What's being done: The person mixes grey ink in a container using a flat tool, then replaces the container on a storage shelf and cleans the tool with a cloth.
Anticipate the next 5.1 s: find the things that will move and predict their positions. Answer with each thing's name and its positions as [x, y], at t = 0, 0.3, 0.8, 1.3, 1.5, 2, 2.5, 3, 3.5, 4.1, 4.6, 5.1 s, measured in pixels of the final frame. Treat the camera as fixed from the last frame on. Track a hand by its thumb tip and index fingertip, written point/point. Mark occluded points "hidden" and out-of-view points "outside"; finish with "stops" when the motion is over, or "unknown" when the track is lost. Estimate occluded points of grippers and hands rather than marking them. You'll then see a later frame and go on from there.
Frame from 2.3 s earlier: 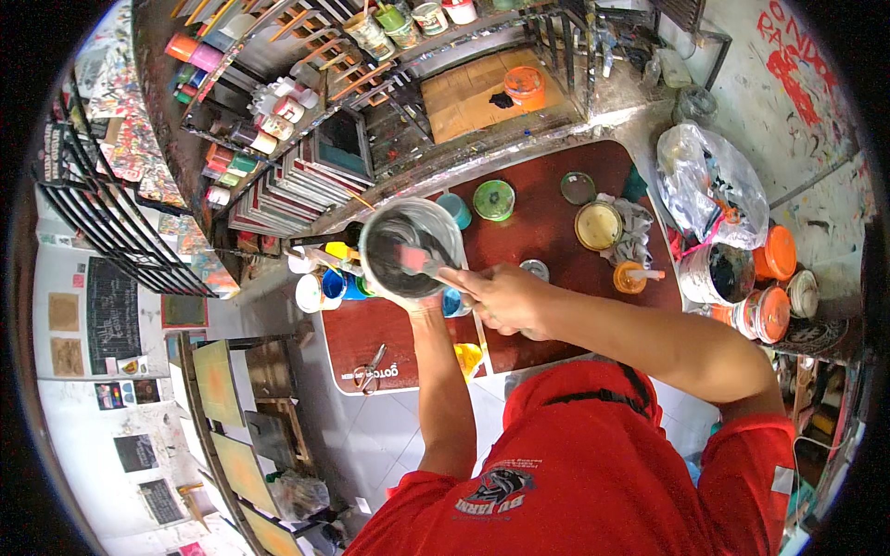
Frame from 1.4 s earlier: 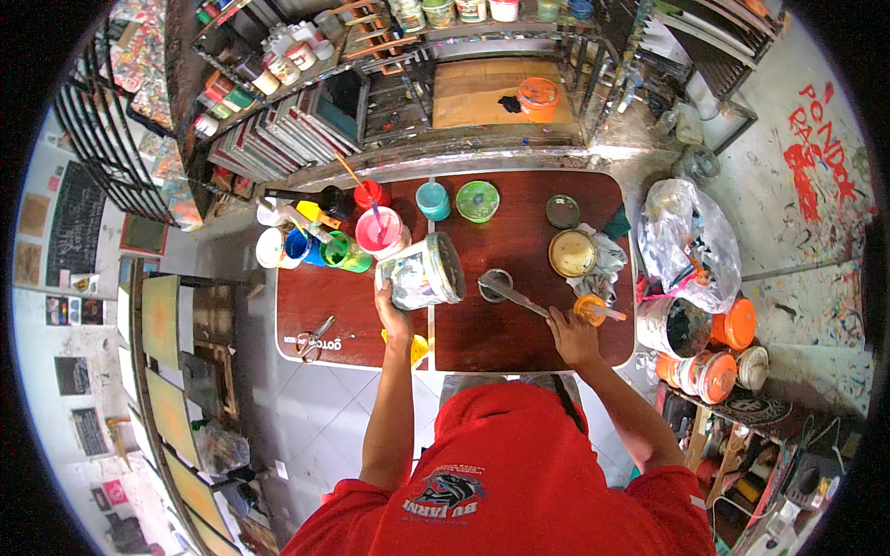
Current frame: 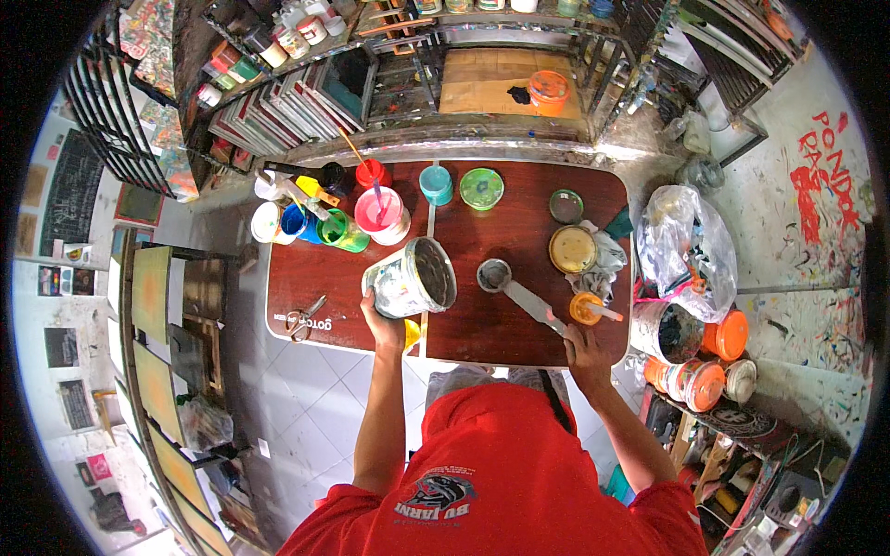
white tub of grey ink: [410, 279] [387, 283] [409, 269] [409, 279] [384, 275] [381, 263] [379, 274] [396, 291] [394, 305] [403, 299] [360, 260] [309, 292]
pink flat spatula smeared with grey ink: [537, 307] [526, 294] [441, 257] [454, 267] [415, 297] [533, 271] [519, 296] [540, 310] [513, 328] [413, 293] [381, 269] [347, 306]
left hand: [364, 292]/[382, 270] [353, 282]/[381, 261] [357, 248]/[401, 239] [344, 264]/[377, 234] [329, 259]/[368, 221] [335, 283]/[357, 257] [334, 292]/[361, 264] [368, 296]/[390, 274] [374, 295]/[394, 274] [346, 270]/[388, 254] [297, 290]/[319, 237] [275, 308]/[296, 238]
right hand: [567, 340]/[570, 327] [559, 334]/[566, 313] [523, 277]/[505, 250] [479, 280]/[496, 277] [443, 304]/[490, 320] [572, 307]/[578, 318] [553, 323]/[560, 319] [573, 345]/[578, 339] [566, 366]/[574, 354] [464, 319]/[466, 308] [417, 308]/[428, 303] [375, 323]/[423, 312]

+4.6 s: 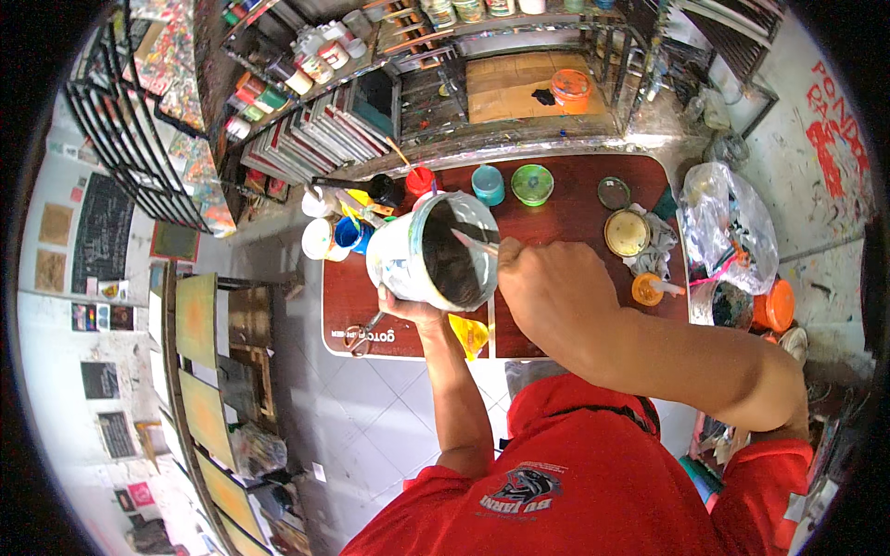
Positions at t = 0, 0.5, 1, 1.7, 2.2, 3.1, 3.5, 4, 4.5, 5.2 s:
white tub of grey ink: [435, 253] [391, 282] [373, 255] [427, 237] [428, 250] [328, 367] [338, 391] [481, 389] [614, 321] [666, 411]
pink flat spatula smeared with grey ink: [476, 243] [452, 277] [410, 258] [497, 220] [566, 247] [575, 248] stops
round cream tub lid: [626, 232] [626, 232] [626, 232] [626, 232] [626, 232] [626, 232] [626, 232] [639, 233] [714, 312] [734, 427]
left hand: [372, 287]/[389, 235] [356, 300]/[373, 229] [377, 274]/[381, 225] [359, 250]/[388, 198] [373, 278]/[386, 244] [325, 388]/[332, 347] [337, 408]/[345, 370] [466, 423]/[477, 380] [577, 336]/[580, 304] [611, 414]/[624, 378]
right hand: [516, 279]/[524, 274] [481, 293]/[523, 281] [446, 283]/[465, 292] [538, 231]/[560, 240] [620, 257]/[635, 277] [583, 199]/[590, 192] [664, 238]/[667, 237] [646, 227]/[643, 226] [709, 345]/[708, 321] [717, 445]/[723, 433]

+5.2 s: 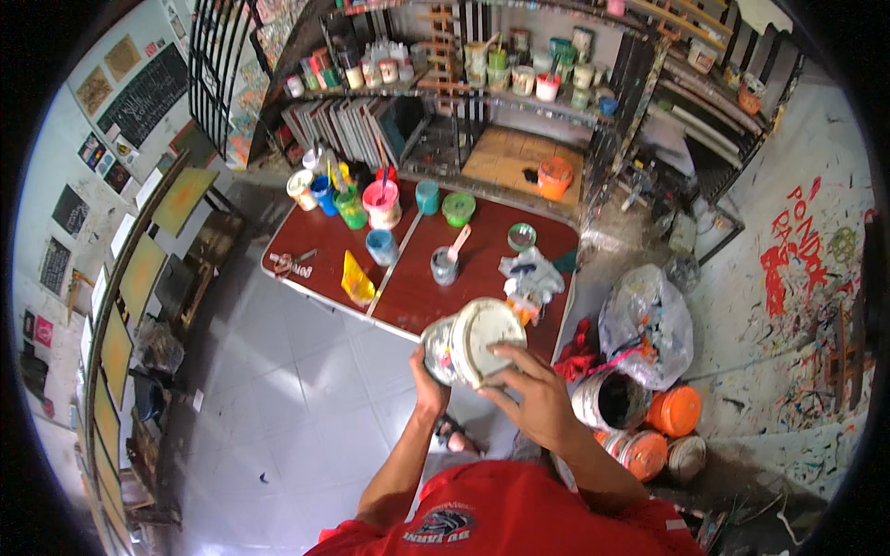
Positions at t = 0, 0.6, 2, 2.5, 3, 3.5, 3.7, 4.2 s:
white tub of grey ink: [453, 350] [657, 333] [634, 157] [609, 105] [564, 84] [446, 67] [421, 65] [386, 58]
round cream tub lid: [489, 342] [647, 346] [626, 181] [604, 131] [565, 106] [448, 82] [420, 76] [389, 61]
left hand: [414, 348]/[439, 330] [585, 319]/[589, 324] [565, 202]/[562, 210] [536, 191]/[538, 196] [508, 161]/[506, 165] [447, 118]/[439, 130] [425, 122]/[421, 132] [375, 108]/[374, 118]
right hand: [490, 392]/[498, 380] [659, 355]/[651, 350] [638, 195]/[645, 194] [614, 148]/[620, 146] [577, 124]/[581, 124] [464, 99]/[466, 104] [436, 93]/[438, 104] [406, 77]/[406, 89]

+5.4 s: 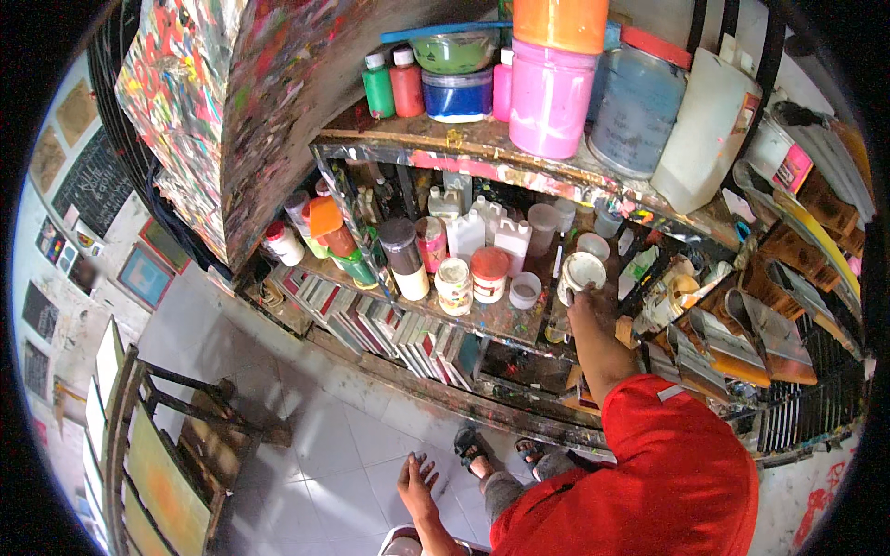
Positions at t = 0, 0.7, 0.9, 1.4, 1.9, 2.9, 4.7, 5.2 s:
white tub of grey ink: [578, 285] [554, 279] [599, 271] [599, 271] hidden hidden hidden hidden
round cream tub lid: [584, 272] [558, 267] [605, 258] [605, 258] hidden hidden hidden hidden
left hand: [411, 461]/[413, 455] [374, 457]/[374, 454] [387, 433]/[390, 429] [487, 368]/[490, 364] [512, 393]/[505, 392] [626, 438]/[616, 434] [749, 540]/[747, 537] outside
right hand: [593, 283]/[589, 289] [580, 281]/[579, 278] [602, 277]/[600, 278] [486, 426]/[490, 418] [621, 456]/[618, 447] [697, 555]/outside outside unknown

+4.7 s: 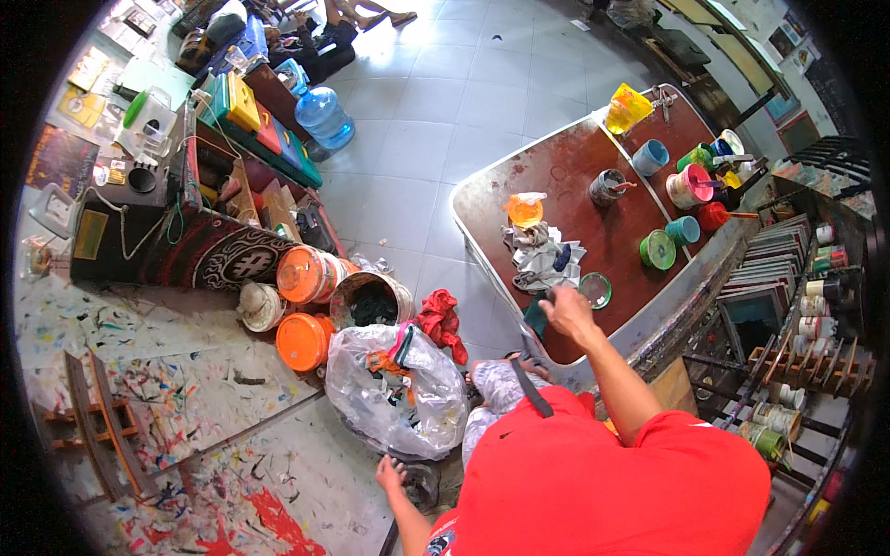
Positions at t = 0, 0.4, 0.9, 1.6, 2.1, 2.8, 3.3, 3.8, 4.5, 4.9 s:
left hand: [386, 455]/[388, 454] [360, 396]/[362, 397] [318, 261]/[324, 274] [307, 174]/[310, 184] [302, 170]/[304, 178] [395, 89]/[391, 95] [475, 81]/[471, 85] [491, 78]/[485, 82] [600, 110]/[609, 102] [608, 108]/[611, 100]
right hand: [540, 299]/[553, 294] [451, 239]/[465, 234] [417, 159]/[430, 161] [441, 122]/[456, 127] [428, 92]/[444, 99] [479, 108]/[491, 122] [499, 133]/[505, 149] [520, 125]/[515, 139] [556, 129]/[545, 142] [544, 135]/[528, 142]

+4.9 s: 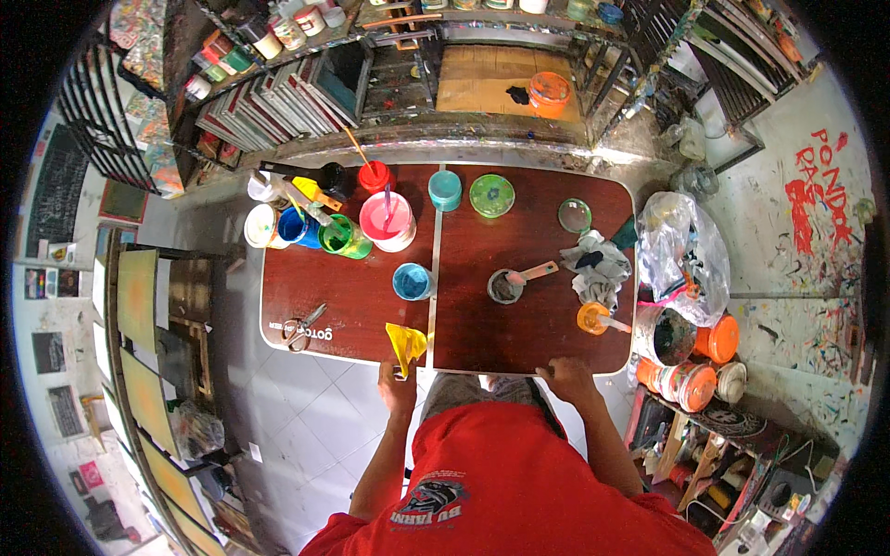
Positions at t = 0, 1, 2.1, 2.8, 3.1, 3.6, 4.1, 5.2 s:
pink flat spatula smeared with grey ink: [533, 272] [533, 272] [533, 272] [533, 272] [533, 272] [523, 273] [519, 277] [562, 275]
yellow plastic packet: [405, 345] [480, 330] [485, 319] [477, 326] [414, 330] [364, 330] stops
left hand: [415, 361]/[401, 367] [476, 331]/[459, 334] [480, 310]/[464, 310] [457, 332]/[447, 327] [392, 344]/[388, 345] [352, 343]/[347, 341] [481, 340]/[467, 321] [500, 316]/[480, 259]
right hand: [540, 371]/[555, 373] [495, 326]/[476, 322] [480, 323]/[463, 322] [480, 334]/[487, 320] [530, 314]/[558, 292] [532, 272]/[533, 266] [532, 278]/[532, 271] [607, 268]/[592, 270]

